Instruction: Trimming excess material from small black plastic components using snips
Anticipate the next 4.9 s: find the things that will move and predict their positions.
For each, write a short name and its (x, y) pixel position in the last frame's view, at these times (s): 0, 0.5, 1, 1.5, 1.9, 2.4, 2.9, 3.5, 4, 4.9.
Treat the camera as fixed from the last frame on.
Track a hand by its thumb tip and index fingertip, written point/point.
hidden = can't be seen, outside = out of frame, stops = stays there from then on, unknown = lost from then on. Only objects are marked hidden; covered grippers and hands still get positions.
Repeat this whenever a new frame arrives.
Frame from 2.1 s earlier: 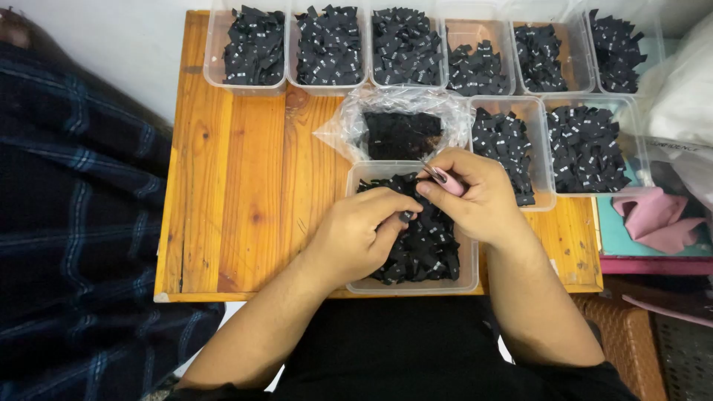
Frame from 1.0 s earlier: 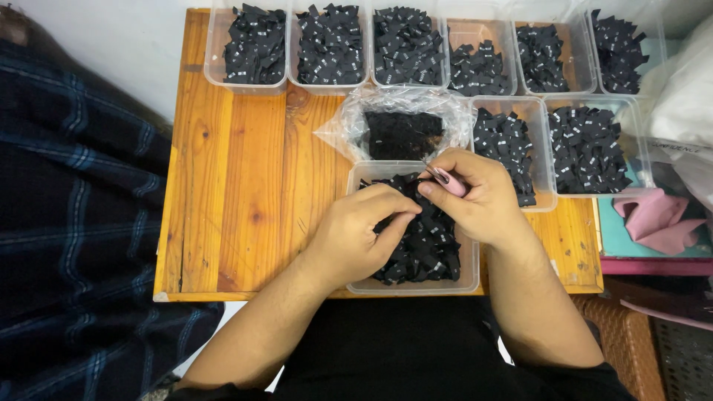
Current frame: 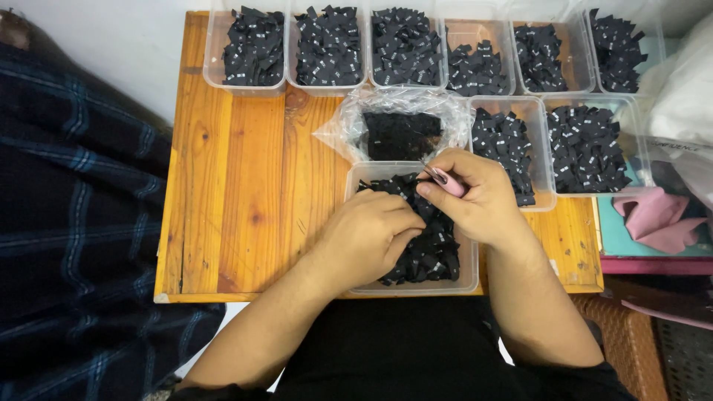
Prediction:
left hand: (419, 229)/(423, 230) (421, 227)/(422, 231) (417, 223)/(425, 226) (422, 227)/(421, 231) (419, 226)/(423, 231) (417, 215)/(431, 217) (418, 219)/(424, 221) stops

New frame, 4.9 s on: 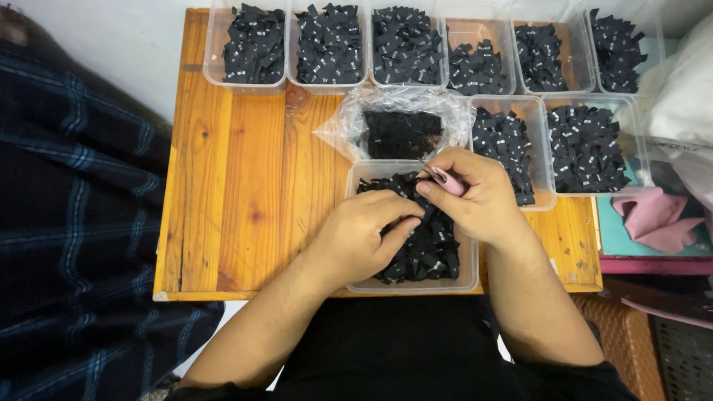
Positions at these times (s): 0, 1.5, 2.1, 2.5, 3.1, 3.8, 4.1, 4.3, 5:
left hand: (419, 217)/(424, 214) (419, 220)/(424, 218) (418, 219)/(423, 220) (417, 219)/(422, 220) (418, 219)/(421, 220) (416, 216)/(421, 218) (414, 214)/(421, 217) (420, 237)/(421, 227) (404, 228)/(419, 224)

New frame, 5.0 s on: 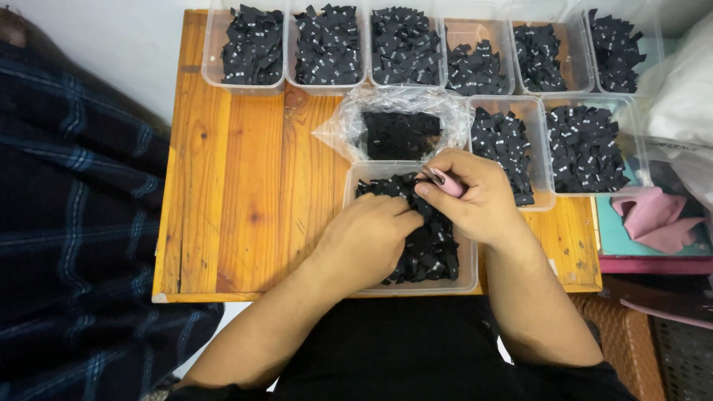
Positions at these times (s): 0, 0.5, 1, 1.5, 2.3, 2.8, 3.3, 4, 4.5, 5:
pink-handled thread snips: (442, 180) (442, 181) (448, 173) (460, 148) (443, 91) (431, 10) (436, 41) (454, 175) (465, 180) (465, 180)
bunch of small black labels: hidden hidden (426, 177) (435, 160) (423, 108) hidden hidden hidden hidden hidden
small black printed label: hidden hidden (426, 228) (404, 199) (389, 188) (389, 194) (392, 201) (410, 192) (420, 188) (422, 194)
left hand: (402, 228)/(418, 224) (417, 229)/(419, 230) (420, 227)/(425, 232) (402, 200)/(400, 205) (385, 190)/(389, 194) (392, 197)/(381, 212) (392, 205)/(381, 211) (412, 205)/(406, 189) (413, 190)/(412, 189) (423, 202)/(413, 187)
right hand: (416, 185)/(422, 182) (417, 185)/(423, 182) (422, 179)/(427, 172) (430, 160)/(437, 153) (418, 110)/(427, 105) (416, 35)/(425, 31) (412, 53)/(413, 74) (415, 190)/(414, 186) (422, 185)/(421, 180) (426, 196)/(427, 189)

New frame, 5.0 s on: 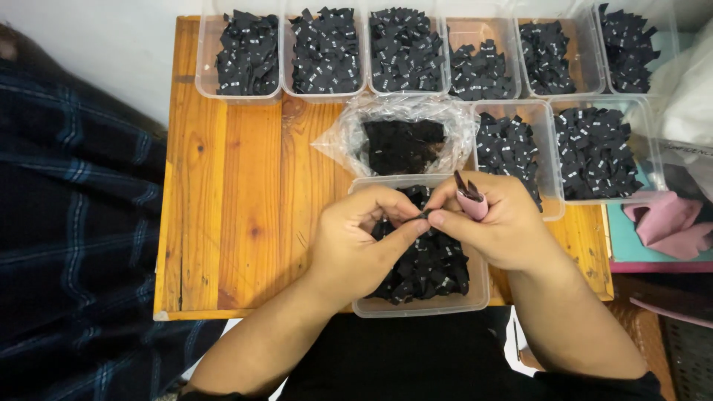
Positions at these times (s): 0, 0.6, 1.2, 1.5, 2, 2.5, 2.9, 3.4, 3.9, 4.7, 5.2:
pink-handled thread snips: (470, 198) (468, 194) (464, 185) (434, 209) (427, 205) stops
small black printed label: (426, 214) (422, 203) (406, 192) (395, 192) (396, 187) stops
left hand: (426, 223)/(416, 208) (418, 205)/(417, 196) (399, 198)/(406, 194) (387, 190)/(398, 199) (391, 188)/(399, 189) (390, 184)/(398, 184) stops
right hand: (429, 215)/(430, 207) (427, 203)/(428, 197) (461, 188)/(429, 190) (436, 218)/(420, 217) (428, 210)/(418, 215) stops

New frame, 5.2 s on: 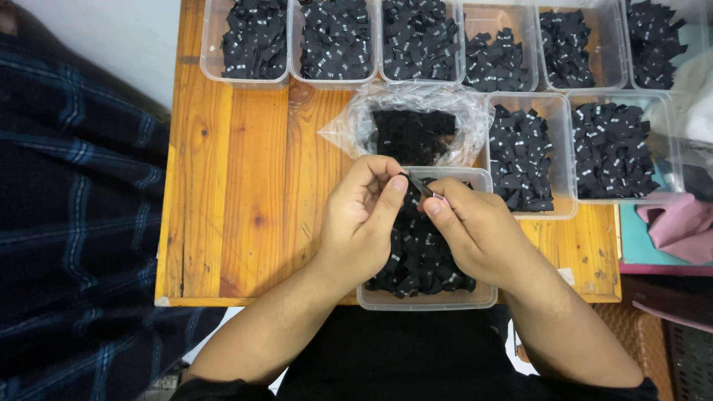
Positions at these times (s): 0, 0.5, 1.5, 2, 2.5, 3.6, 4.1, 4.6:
pink-handled thread snips: (431, 195) (428, 193) (438, 190) (437, 191) (448, 188) (467, 183) stops
small black printed label: (403, 175) (402, 174) (403, 167) (402, 167) (407, 169) (428, 200) stops
left hand: (397, 174)/(405, 174) (398, 178)/(402, 175) (401, 176)/(407, 193) (396, 174)/(404, 192) (398, 178)/(406, 190) (421, 198)/(420, 206) (415, 196)/(421, 197) (424, 200)/(421, 198)
right hand: (434, 198)/(422, 205) (434, 194)/(420, 207) (437, 173)/(430, 209) (436, 171)/(430, 206) (441, 163)/(432, 197) (437, 199)/(434, 195) stops

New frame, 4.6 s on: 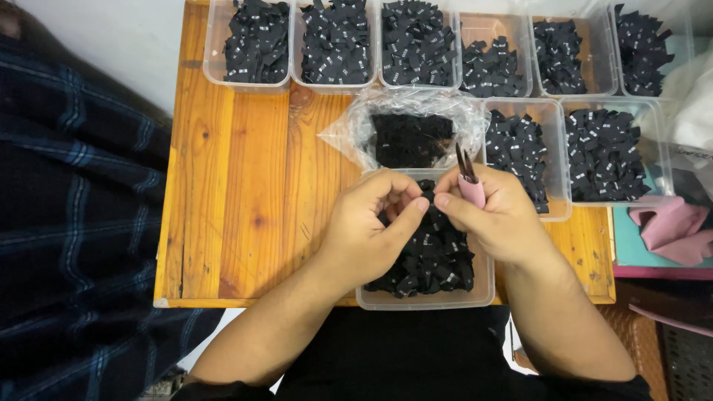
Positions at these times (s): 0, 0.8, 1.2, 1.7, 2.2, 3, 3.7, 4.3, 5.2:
pink-handled thread snips: (470, 184) (457, 186) (433, 193) (434, 198) (433, 196) (466, 189) (514, 202) (524, 208) (509, 211)
small black printed label: (430, 198) (417, 185) (412, 184) (412, 187) (411, 185) (413, 174) hidden hidden hidden
left hand: (423, 200)/(421, 198) (408, 192)/(409, 187) (406, 186)/(410, 177) (406, 189)/(410, 183) (406, 187)/(411, 183) (405, 188)/(413, 159) (411, 63)/(416, 56) (400, 204)/(415, 200) (438, 225)/(437, 225)
right hand: (436, 197)/(433, 195) (456, 185)/(430, 190) (431, 198)/(420, 200) (435, 203)/(426, 208) (435, 200)/(430, 208) (458, 199)/(438, 186) (484, 206)/(488, 182) (488, 200)/(496, 189) (475, 198)/(482, 189)

